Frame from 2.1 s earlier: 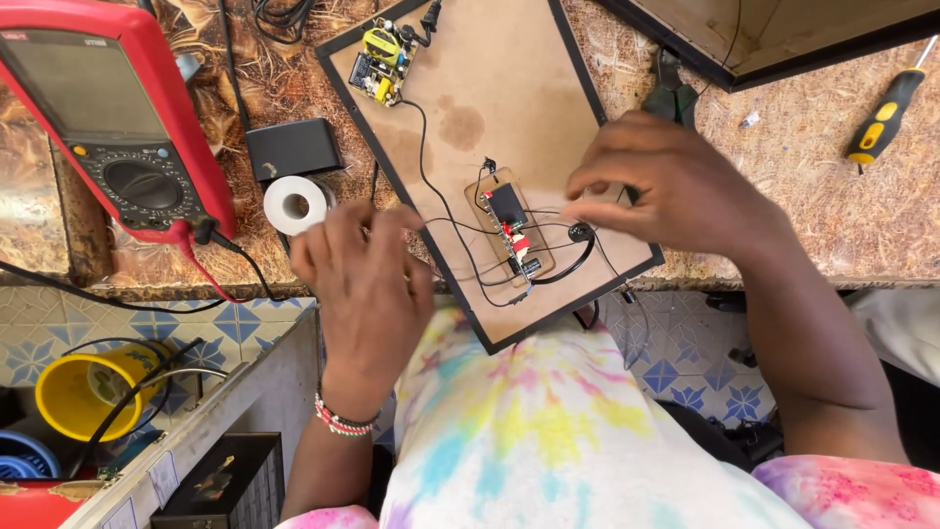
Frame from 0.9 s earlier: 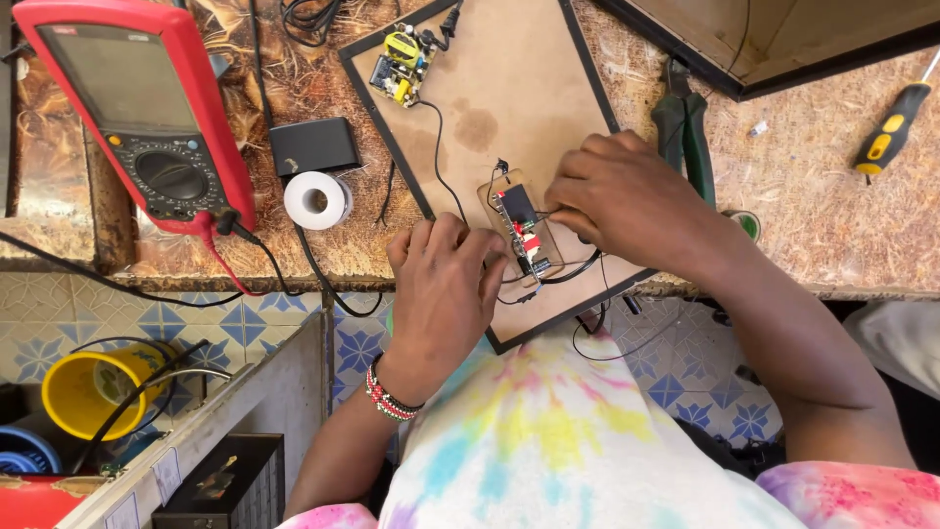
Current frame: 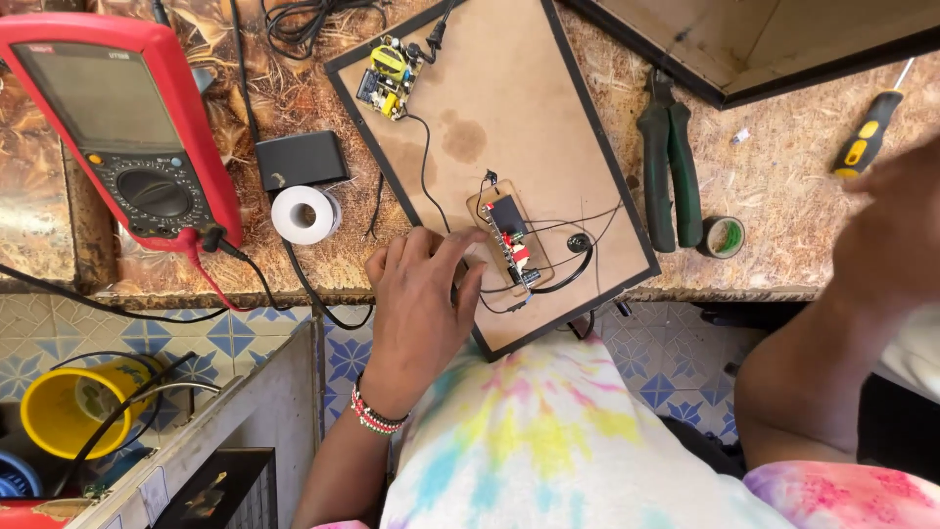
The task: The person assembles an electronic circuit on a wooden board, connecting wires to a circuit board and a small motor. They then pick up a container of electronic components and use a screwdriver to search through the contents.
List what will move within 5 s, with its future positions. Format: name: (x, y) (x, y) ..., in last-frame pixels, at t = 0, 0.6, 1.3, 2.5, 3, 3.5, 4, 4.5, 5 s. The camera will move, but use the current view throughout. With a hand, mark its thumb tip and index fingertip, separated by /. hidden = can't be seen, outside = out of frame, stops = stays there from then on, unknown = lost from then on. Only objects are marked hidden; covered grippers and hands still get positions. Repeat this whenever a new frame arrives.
thin black wire: (595, 216) (621, 222) (549, 225) (535, 222) (532, 227) (524, 221) (523, 214) stops
left hand: (481, 266)/(480, 234) (570, 195)/(563, 195) (488, 219)/(480, 207) (468, 217)/(467, 219) (460, 218)/(458, 211) (446, 209)/(446, 206) (451, 178)/(461, 178) (444, 178)/(461, 197) (433, 183)/(466, 203)

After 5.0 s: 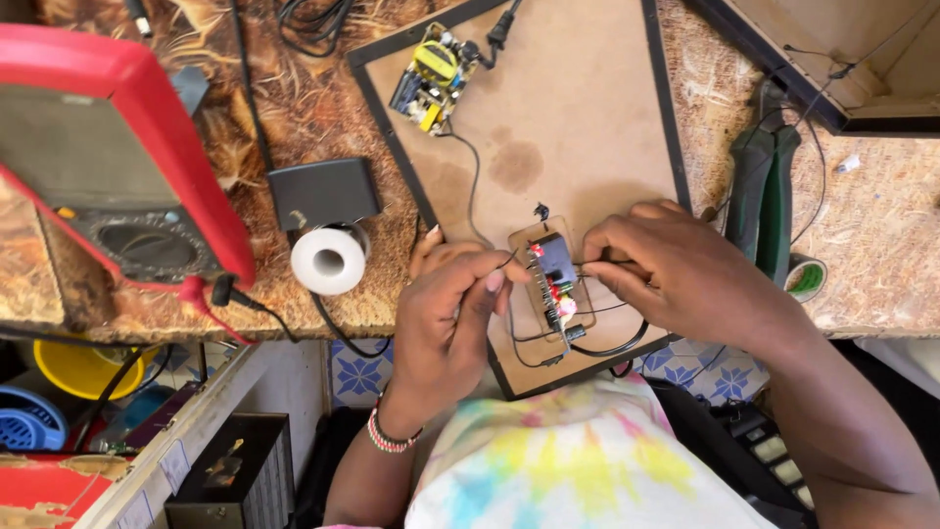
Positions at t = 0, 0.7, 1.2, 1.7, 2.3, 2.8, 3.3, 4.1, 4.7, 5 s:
black-edged wooden panel: (536, 179) (536, 179) (541, 189) (544, 199) (560, 194) (556, 185) (595, 191) (649, 194) (537, 189) (542, 191)
blue circuit board module: (554, 284) (554, 284) (554, 284) (586, 293) (611, 296) (583, 295) (567, 256) (579, 200) (556, 284) (556, 284)
thin black wire: (582, 266) (589, 281) (582, 273) (607, 263) (633, 267) (622, 274) (622, 239) stops
left hand: (491, 269)/(524, 276) (460, 324)/(482, 292) (492, 354)/(462, 326) (531, 377)/(522, 320) (574, 370)/(569, 314) (509, 325)/(520, 284) (476, 329)/(533, 243) (503, 357)/(569, 298) (513, 349)/(489, 318) (509, 326)/(488, 291)
right hand: (594, 281)/(590, 266) (598, 276)/(605, 277) (595, 287)/(585, 275) (618, 286)/(607, 276) (635, 294)/(626, 286) (641, 307)/(645, 297) (657, 262)/(648, 254) (674, 206)/(667, 193) (677, 296)/(679, 244) (691, 165)/(711, 100)

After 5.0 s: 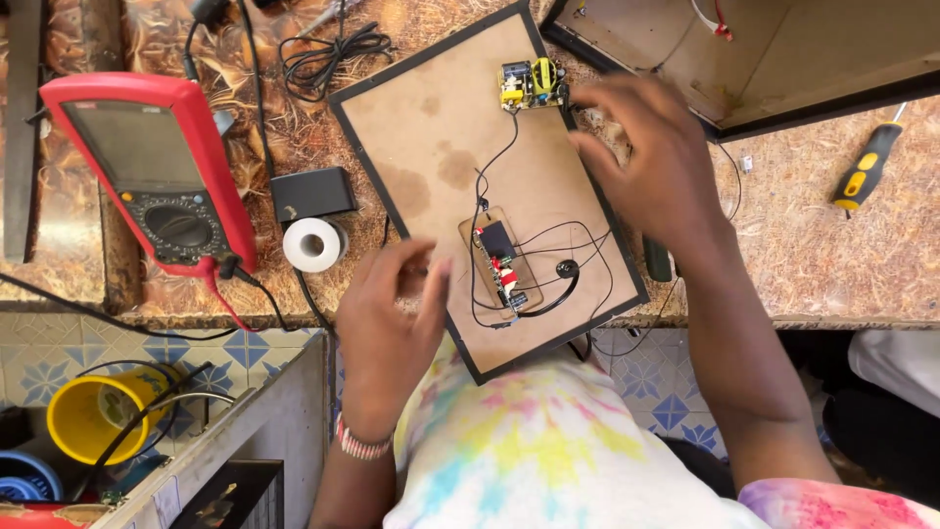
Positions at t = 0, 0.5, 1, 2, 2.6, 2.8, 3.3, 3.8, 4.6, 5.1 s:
yellow power supply circuit board: (532, 84) (484, 109) (438, 164) (481, 152) (483, 141) (486, 138) (495, 138) stops
left hand: (445, 269)/(431, 247) (463, 273)/(441, 230) (426, 293)/(421, 275) (439, 256)/(429, 228) (443, 266)/(449, 240) (425, 261)/(431, 242) (454, 209)/(464, 200) (464, 204)/(468, 188) (481, 224)/(476, 223) (470, 215)/(471, 187)
right hand: (575, 146)/(577, 98) (494, 125)/(479, 74) (496, 200)/(443, 196) (500, 170)/(484, 117) (516, 166)/(500, 96) (533, 169)/(519, 98) (527, 179)/(521, 117) (526, 175)/(518, 119) (517, 215)/(500, 193) (484, 316)/(464, 308)

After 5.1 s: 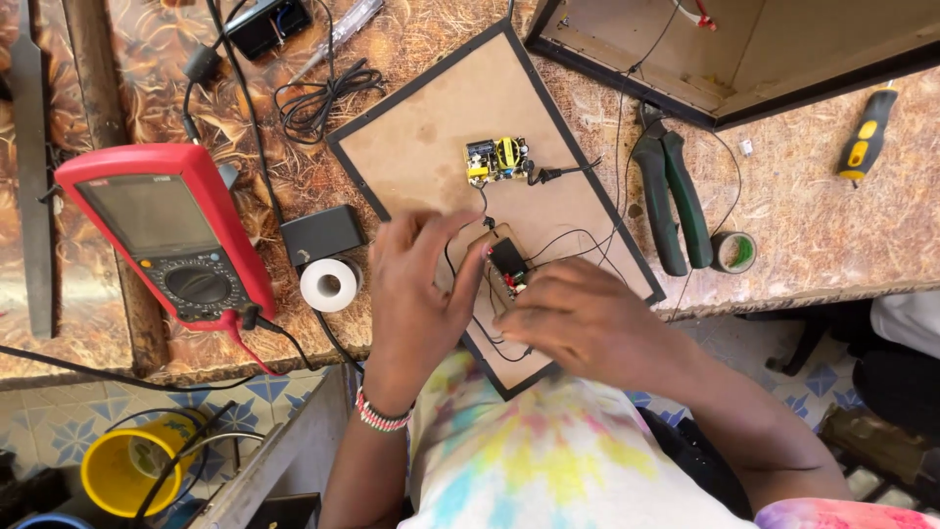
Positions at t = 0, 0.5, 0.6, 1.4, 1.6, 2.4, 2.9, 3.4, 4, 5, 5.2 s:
yellow power supply circuit board: (498, 160) (489, 173) (489, 170) (494, 163) (487, 188) (467, 213) (476, 210) (443, 204) (412, 170) (445, 207) (447, 204)
left hand: (483, 243)/(481, 215) (487, 214)/(473, 147) (487, 212)/(471, 146) (467, 212)/(444, 169) (446, 215)/(433, 187) (447, 294)/(441, 265) (478, 313)/(484, 299) (457, 313)/(465, 291) (409, 286)/(414, 268) (464, 305)/(462, 291) (460, 306)/(461, 293)
right hand: (510, 340)/(490, 335) (563, 218)/(561, 182) (562, 195)/(559, 164) (542, 202)/(550, 191) (517, 231)/(522, 218) (493, 331)/(468, 278) (505, 234)/(492, 181) (462, 221)/(424, 172) (417, 194)/(415, 140) (444, 231)/(411, 183) (440, 231)/(414, 185)

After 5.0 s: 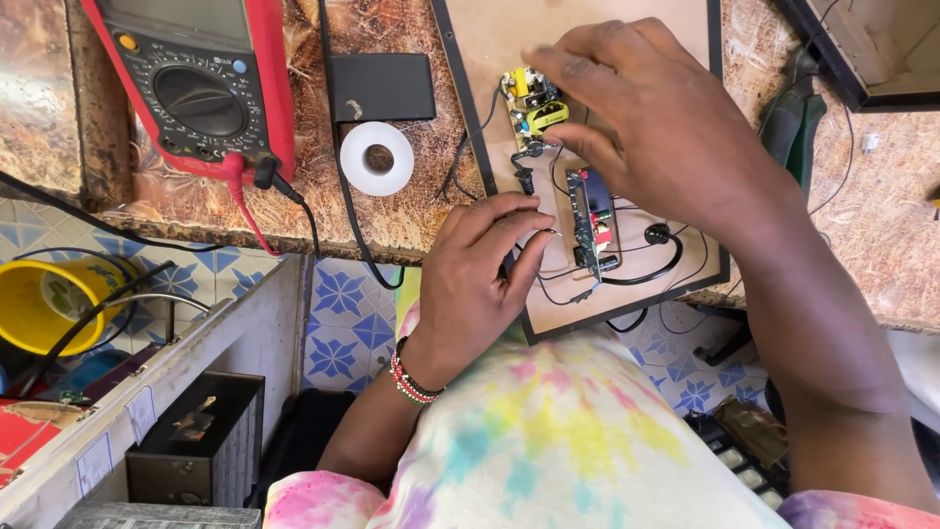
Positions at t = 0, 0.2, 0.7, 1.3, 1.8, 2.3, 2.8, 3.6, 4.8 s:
black-edged wooden panel: (585, 125) (585, 125) (585, 125) (585, 125) (585, 125) (589, 118) (613, 115) (618, 129) (618, 129)
yellow power supply circuit board: (535, 106) (535, 102) (553, 102) (553, 101) (539, 106) (539, 106) (539, 106) (547, 117) (560, 129)
left hand: (543, 235)/(546, 218) (538, 235)/(544, 220) (556, 231)/(550, 219) (536, 230)/(554, 217) (478, 285)/(465, 299) (553, 311)/(543, 339) (576, 229)/(567, 168) (553, 163)/(589, 86) outside
right hand: (549, 135)/(532, 54) (541, 134)/(532, 59) (536, 129)/(521, 56) (534, 126)/(518, 54) (744, 241)/(754, 215) (737, 259)/(750, 241) (780, 263)/(792, 241) (589, 243)/(606, 244) (696, 362)/(679, 340)

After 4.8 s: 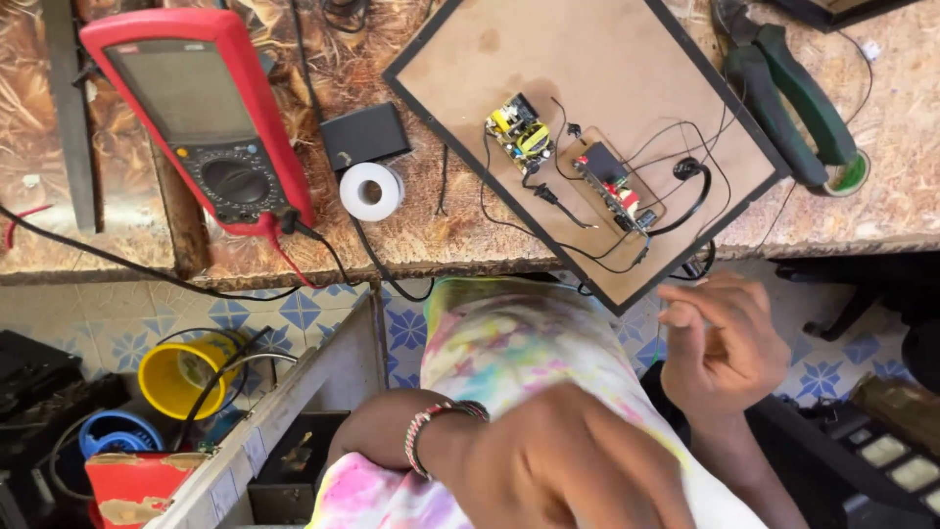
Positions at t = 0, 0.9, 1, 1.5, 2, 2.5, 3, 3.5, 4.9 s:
clear jar of screws and parts: hidden hidden hidden hidden (551, 242) (722, 375) outside outside outside
left hand: (612, 528)/outside (532, 315)/(533, 316) (538, 299)/(536, 300) (561, 219)/(545, 223) (560, 271)/(545, 258) (711, 386)/(711, 352) outside outside outside
right hand: (676, 306)/(665, 291) (859, 409)/(817, 404) (871, 440)/(829, 439) (771, 434)/(750, 430) (750, 405)/(732, 401) (700, 417)/(750, 340) (920, 314)/outside outside outside

